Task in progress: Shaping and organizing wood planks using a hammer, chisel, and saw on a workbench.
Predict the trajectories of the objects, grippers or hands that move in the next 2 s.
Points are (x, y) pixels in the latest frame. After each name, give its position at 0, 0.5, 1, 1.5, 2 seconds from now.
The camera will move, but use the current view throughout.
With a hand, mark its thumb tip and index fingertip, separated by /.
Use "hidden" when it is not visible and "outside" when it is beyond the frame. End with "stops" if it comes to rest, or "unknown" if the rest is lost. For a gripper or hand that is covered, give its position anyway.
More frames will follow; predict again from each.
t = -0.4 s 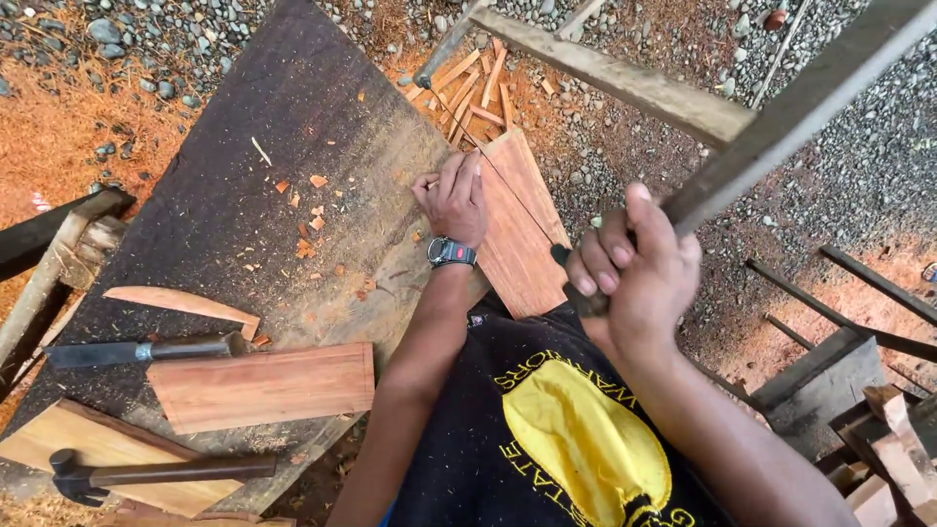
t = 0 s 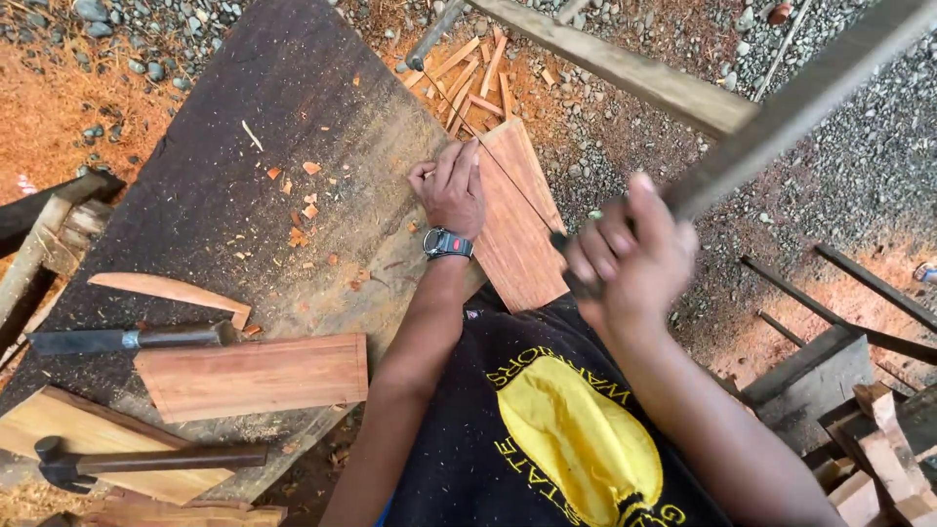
wooden frame bow saw: (688, 100) (779, 182) (655, 94) (739, 153) (646, 96)
left hand: (471, 156)/(477, 138) (467, 161)/(475, 140) (468, 116)/(460, 139) (452, 110)/(456, 139) (453, 119)/(456, 142)
right hand: (644, 177)/(641, 237) (761, 308)/(737, 361) (588, 160)/(587, 197) (726, 262)/(703, 324) (601, 171)/(596, 217)

